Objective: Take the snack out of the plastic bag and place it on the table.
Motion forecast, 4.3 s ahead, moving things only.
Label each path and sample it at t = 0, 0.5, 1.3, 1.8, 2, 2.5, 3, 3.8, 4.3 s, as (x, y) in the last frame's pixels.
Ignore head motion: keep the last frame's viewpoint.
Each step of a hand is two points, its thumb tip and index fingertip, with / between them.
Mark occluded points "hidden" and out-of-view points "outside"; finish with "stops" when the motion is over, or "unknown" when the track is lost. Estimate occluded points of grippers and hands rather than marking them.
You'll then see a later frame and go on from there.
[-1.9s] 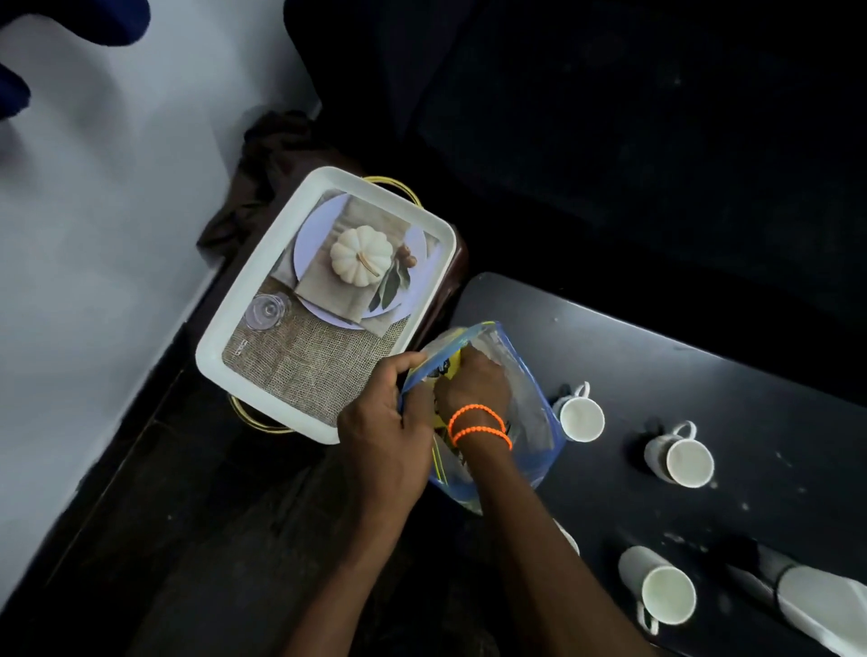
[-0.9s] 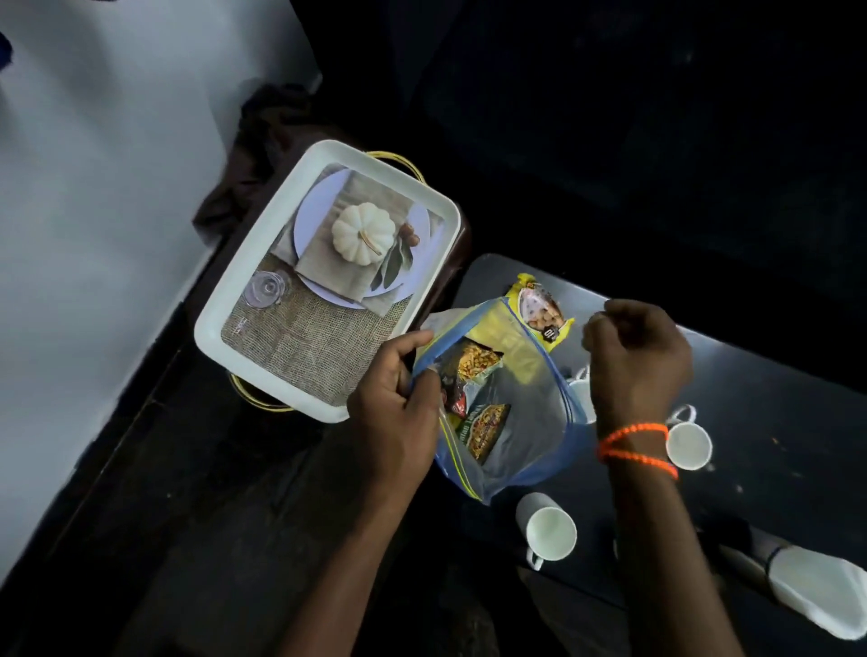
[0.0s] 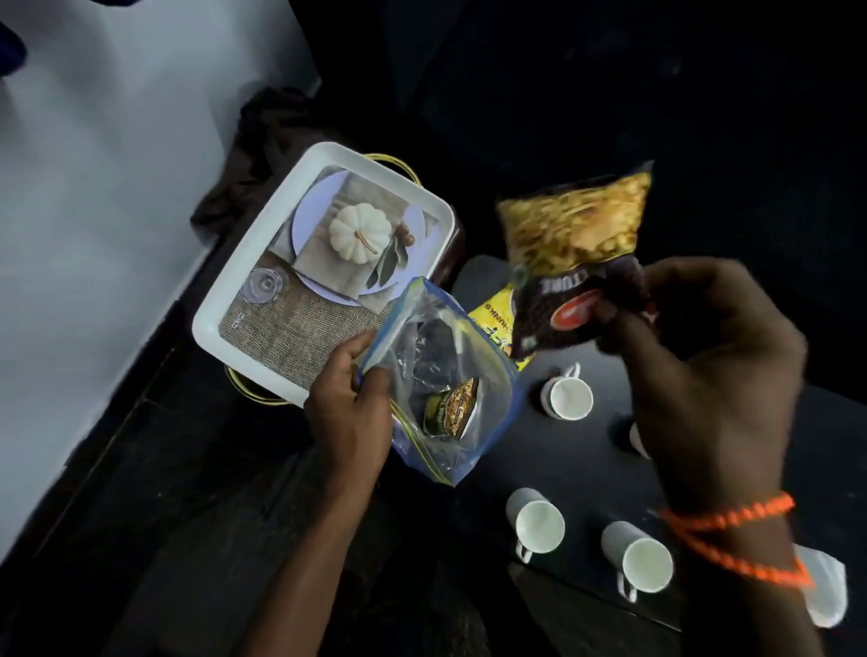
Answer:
clear and blue plastic zip bag: (442, 379) (472, 385) (437, 393) (441, 428) (432, 425) (493, 378) (648, 371) outside outside
brown mixture snack packet: (577, 260) (525, 325) stops
green snack packet: (451, 409) (451, 409) (523, 315) (489, 355) (485, 353) (485, 353) (485, 353) (485, 353) hidden
left hand: (378, 371)/(379, 332) (418, 364)/(417, 327) (368, 373)/(381, 336) (381, 368)/(391, 358) (371, 368)/(379, 372) (483, 333)/(492, 322) (650, 364)/(676, 336) outside outside
right hand: (599, 306)/(625, 288) (569, 311)/(587, 298) (540, 363)/(527, 270) (487, 383)/(503, 337) (507, 390)/(533, 356) (507, 390)/(511, 353) (698, 395)/(726, 371) outside outside

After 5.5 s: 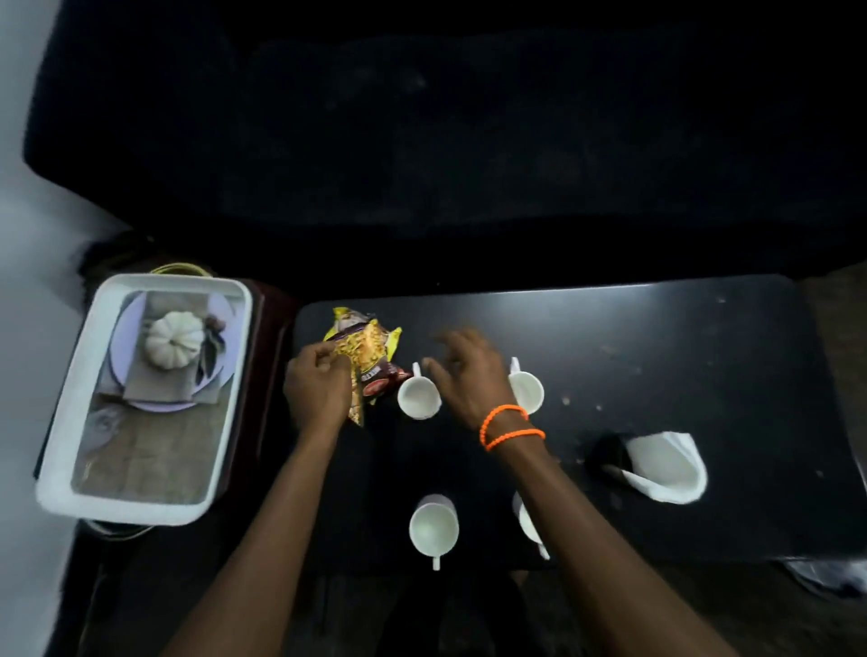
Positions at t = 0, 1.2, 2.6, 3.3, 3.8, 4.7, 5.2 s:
yellow soya chunks packet: (348, 325) (348, 325) (348, 325) (348, 325) (348, 325) (360, 331) (366, 336)
brown mixture snack packet: (370, 355) (370, 355) (515, 301) (560, 323) stops
green snack packet: (347, 390) (459, 323) (458, 325) (458, 325) (458, 325) (458, 325) (447, 326)
left hand: (342, 359)/(337, 352) (446, 332)/(448, 300) (497, 289)/(481, 255) (548, 336)/(551, 297) (372, 308)/(379, 276) (364, 344)/(344, 301) (372, 366)/(358, 312)
right hand: (429, 363)/(433, 343) (454, 346)/(472, 313) (505, 296)/(516, 293) (557, 349)/(575, 307) (455, 305)/(464, 287) (422, 305)/(415, 283) (468, 345)/(456, 308)

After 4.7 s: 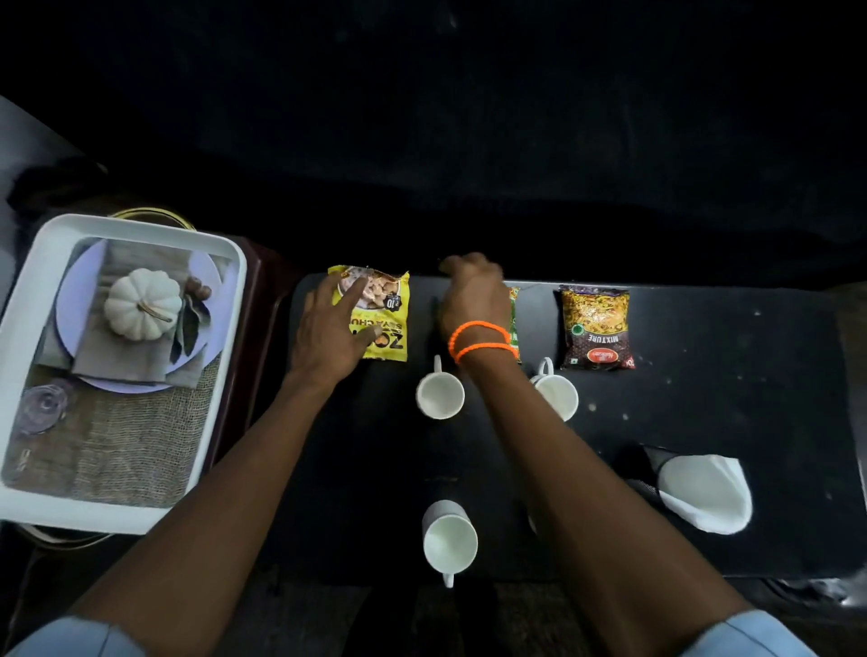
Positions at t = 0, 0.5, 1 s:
green snack packet: (507, 320) (486, 321) (481, 317)
left hand: (379, 329)/(358, 277) (386, 356)/(373, 291) (391, 311)/(369, 254)
right hand: (455, 292)/(447, 265) (498, 341)/(487, 297) (496, 297)/(496, 253)

